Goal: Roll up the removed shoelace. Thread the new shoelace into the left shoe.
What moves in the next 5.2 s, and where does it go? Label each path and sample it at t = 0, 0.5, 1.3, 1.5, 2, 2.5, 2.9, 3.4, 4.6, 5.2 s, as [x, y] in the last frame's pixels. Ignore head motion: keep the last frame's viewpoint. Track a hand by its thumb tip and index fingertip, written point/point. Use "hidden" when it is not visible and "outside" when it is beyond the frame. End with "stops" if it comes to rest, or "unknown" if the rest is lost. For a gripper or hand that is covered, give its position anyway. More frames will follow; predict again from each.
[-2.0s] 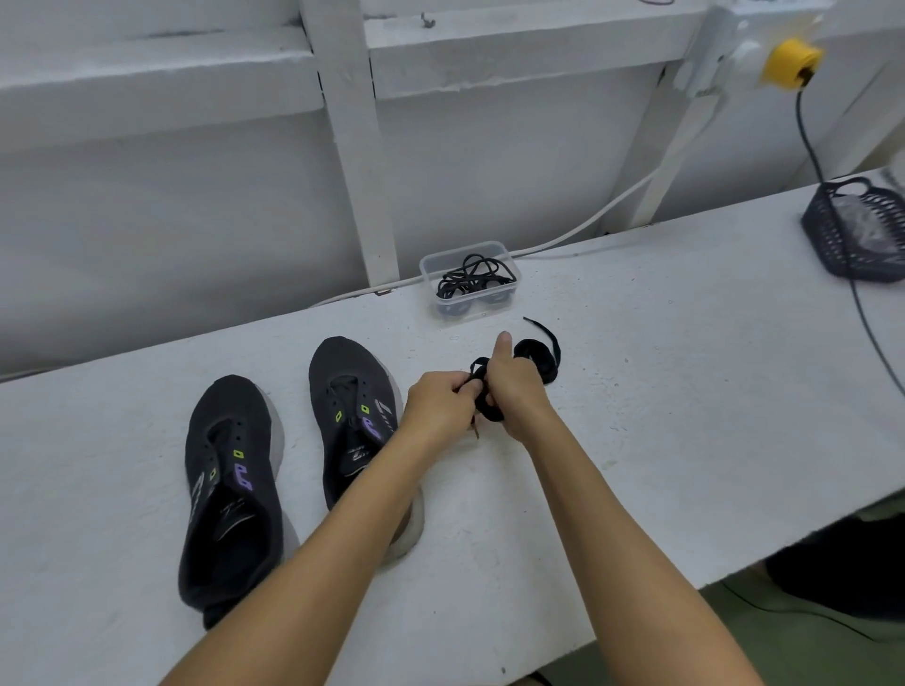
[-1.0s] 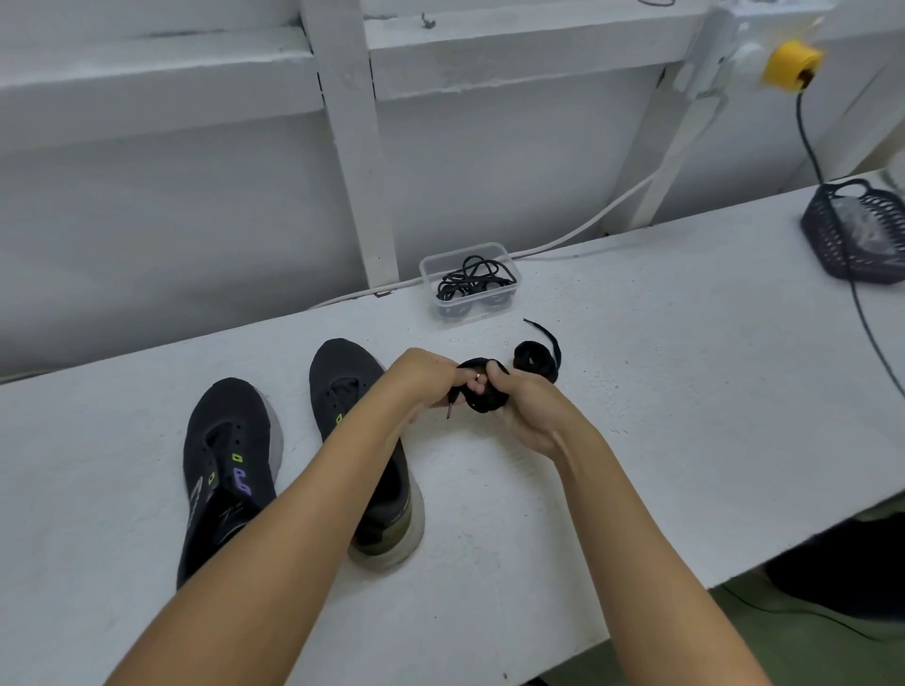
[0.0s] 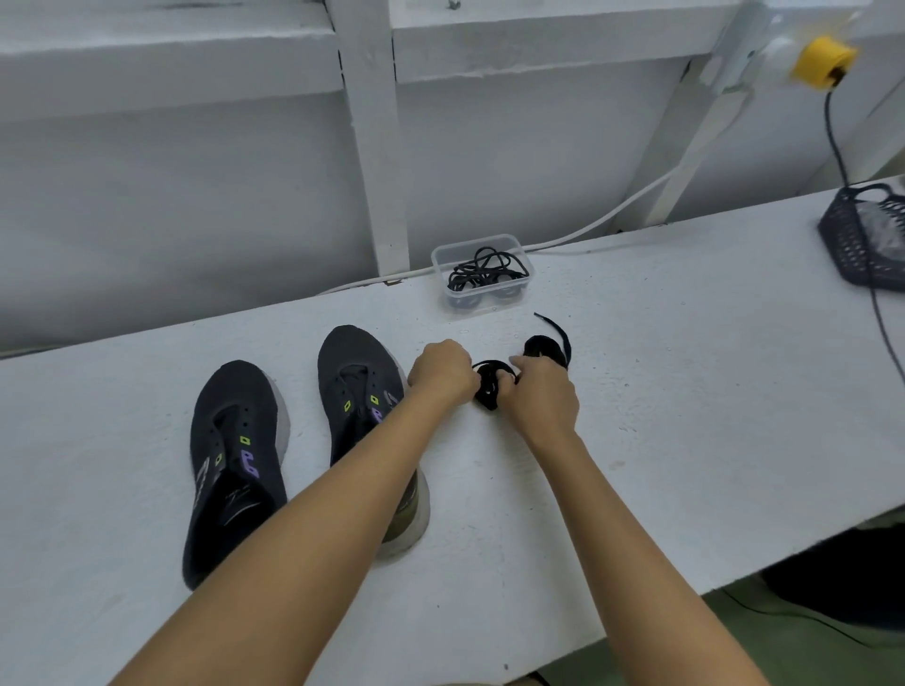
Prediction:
round dark shoelace: [486, 269] [486, 269] [486, 269] [483, 269] [486, 276] [472, 242] [344, 242] [308, 351] [238, 350] [246, 342]
round dark shoelace: [486, 269] [486, 269] [486, 269] [482, 269] [481, 276] [467, 246] [329, 246] [289, 351] [273, 345] [245, 361]
left hand: [471, 373]/[466, 381] [439, 339]/[448, 341] [183, 376]/[193, 367] [178, 378]/[192, 374] [177, 382]/[193, 379] [177, 383]/[192, 378] [177, 382]/[191, 376] [176, 382]/[189, 381] [178, 354]/[174, 348] [202, 346]/[199, 317]
right hand: [506, 371]/[509, 373] [502, 357]/[500, 348] [457, 273]/[465, 270] [457, 276]/[468, 283] [465, 273]/[480, 278] [439, 231]/[438, 224] [298, 225]/[291, 216] [296, 339]/[287, 342] [271, 366]/[284, 344] [239, 337]/[241, 338]

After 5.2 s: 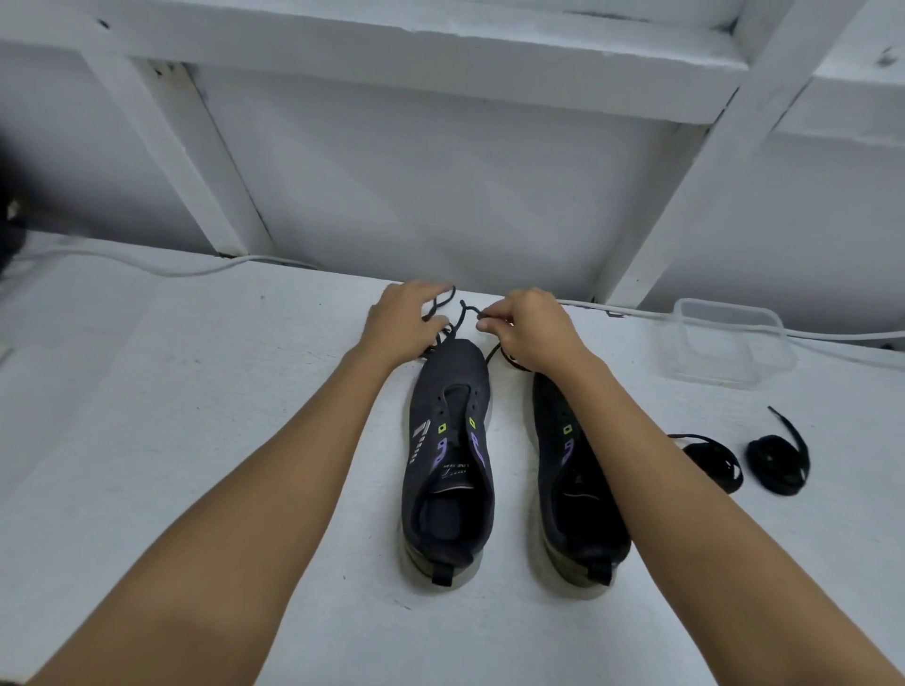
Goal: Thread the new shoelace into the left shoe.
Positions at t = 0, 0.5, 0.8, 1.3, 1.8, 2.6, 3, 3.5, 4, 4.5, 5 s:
round dark shoelace: [450, 317] [452, 315] [466, 304] [509, 297] [465, 298] [461, 281] [443, 311] [357, 285] [338, 328] [353, 318] [397, 223]
left hand: [445, 317]/[447, 288] [456, 294]/[454, 314] [478, 287]/[473, 312] [474, 301]/[468, 335] [440, 280]/[432, 313] [460, 288]/[446, 324] [414, 287]/[409, 327] [338, 267]/[346, 307] [340, 298]/[341, 336] [327, 300]/[331, 338] [298, 375]/[324, 375]
right hand: [481, 321]/[478, 321] [551, 305]/[541, 315] [521, 309]/[506, 301] [522, 287]/[509, 299] [491, 298]/[539, 211] [471, 304]/[462, 303] [465, 329]/[474, 269] [376, 271]/[383, 305] [344, 328]/[342, 324] [334, 334]/[335, 320] [423, 196]/[408, 224]

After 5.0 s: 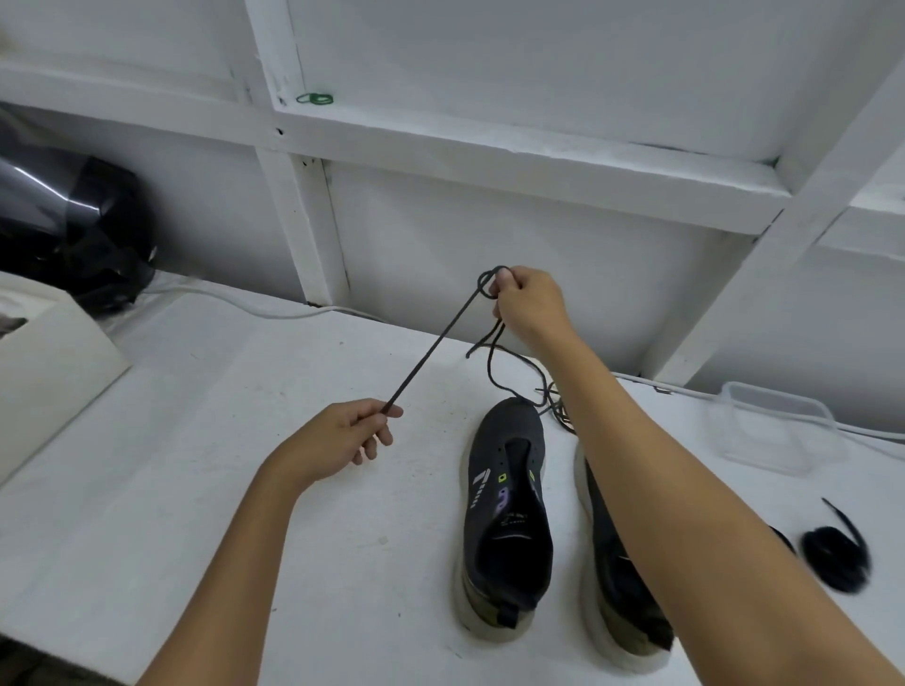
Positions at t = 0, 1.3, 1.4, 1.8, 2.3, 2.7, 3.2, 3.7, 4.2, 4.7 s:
round dark shoelace: [481, 293] [487, 365] [486, 365] [480, 363] [481, 365] stops
left hand: [379, 414]/[401, 416] [475, 439]/[477, 437] [469, 435]/[471, 434] [442, 433]/[448, 425] [454, 432]/[456, 431] [463, 437]/[465, 433] [461, 445]/[463, 437] [459, 441]/[457, 435] [473, 421]/[442, 382] [474, 432]/[470, 429]
right hand: [506, 273]/[490, 294] [499, 447]/[503, 439] [494, 445]/[500, 437] [467, 437]/[472, 429] [475, 445]/[473, 437] [490, 440]/[480, 432] [481, 454]/[471, 438] [478, 447]/[476, 426] [496, 418]/[498, 415] [529, 409]/[513, 407]

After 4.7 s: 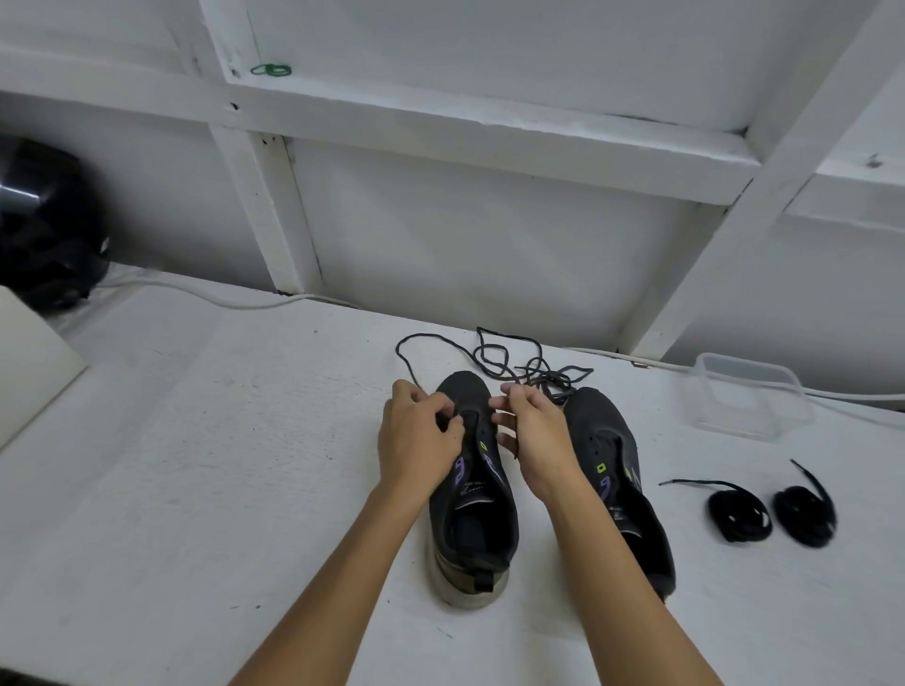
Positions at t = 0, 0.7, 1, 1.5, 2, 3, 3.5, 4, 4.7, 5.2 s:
round dark shoelace: [465, 349] [471, 354] [470, 353] [470, 354] [472, 355] [470, 354] [467, 353] [470, 355] [484, 345] [479, 386]
left hand: [456, 415]/[451, 412] [472, 421]/[478, 414] [474, 422]/[479, 412] [477, 420]/[479, 412] [477, 420]/[479, 419] [452, 395]/[458, 394] [452, 387]/[462, 373] [482, 441]/[455, 454] [484, 435]/[458, 419] [481, 434]/[452, 413]
right hand: [510, 388]/[494, 387] [505, 414]/[501, 410] [502, 411]/[503, 406] [495, 408]/[496, 408] [485, 420]/[496, 406] [461, 410]/[459, 394] [455, 402]/[448, 393] [450, 399]/[449, 406] [500, 265]/[490, 275] [466, 413]/[482, 402]

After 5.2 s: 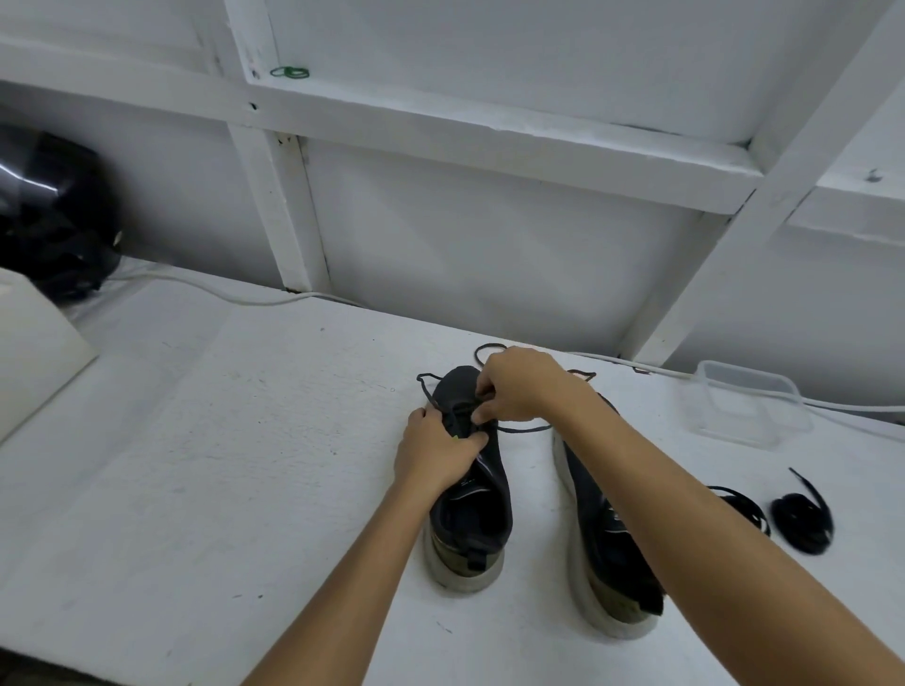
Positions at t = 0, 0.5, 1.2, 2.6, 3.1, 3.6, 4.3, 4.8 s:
round dark shoelace: [484, 385] [494, 293] [476, 365] [497, 369] [505, 372] [504, 340] [521, 287] [521, 276]
left hand: [484, 432]/[455, 412] [484, 433]/[451, 409] [499, 431]/[461, 406] [458, 376]/[448, 389] [448, 390]/[452, 392] [498, 433]/[468, 399] [495, 434]/[459, 398] [497, 423]/[458, 404]
right hand: [470, 411]/[485, 402] [520, 208]/[511, 241] [469, 378]/[481, 390] [487, 395]/[505, 405] [490, 396]/[506, 407] [495, 354]/[497, 365] [511, 274]/[511, 288] [513, 265]/[514, 284]

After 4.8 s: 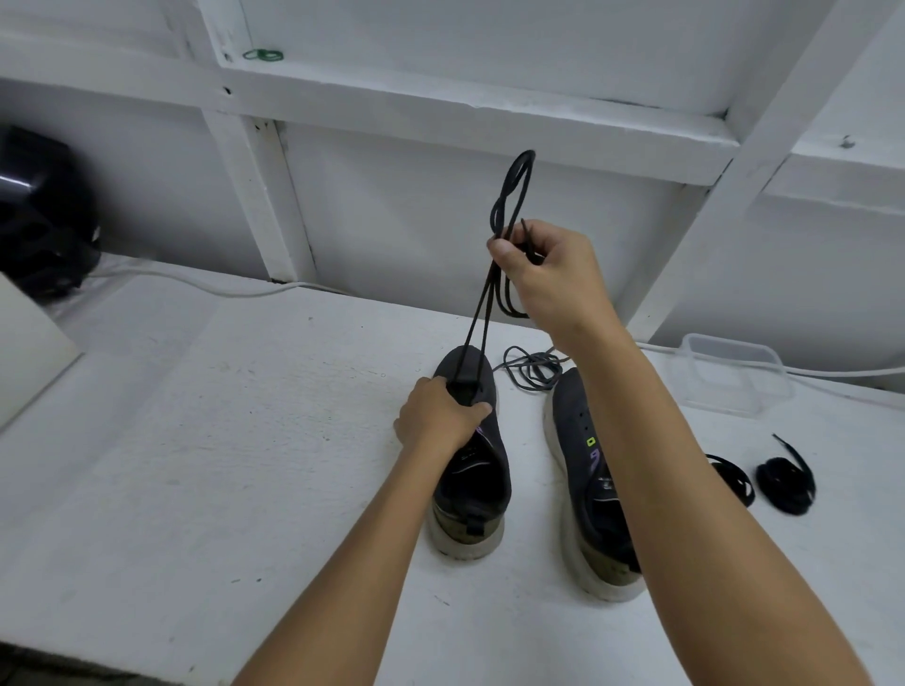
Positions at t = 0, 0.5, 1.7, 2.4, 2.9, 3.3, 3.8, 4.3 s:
round dark shoelace: [503, 252] [504, 250] [425, 327] [486, 324] [554, 315] [490, 379] [498, 380] [461, 373]
left hand: [487, 402]/[448, 386] [487, 404]/[443, 375] [390, 298]/[405, 316] [423, 323]/[419, 353] [441, 309]/[443, 337] [431, 340]/[432, 364] [433, 349]/[436, 377] [459, 350]/[444, 380]
right hand: [495, 240]/[497, 259] [493, 240]/[502, 259] [458, 341]/[444, 339] [501, 289]/[486, 301] [667, 177]/[619, 202] [616, 368]/[613, 401] [516, 380]/[531, 376] [453, 362]/[445, 370]

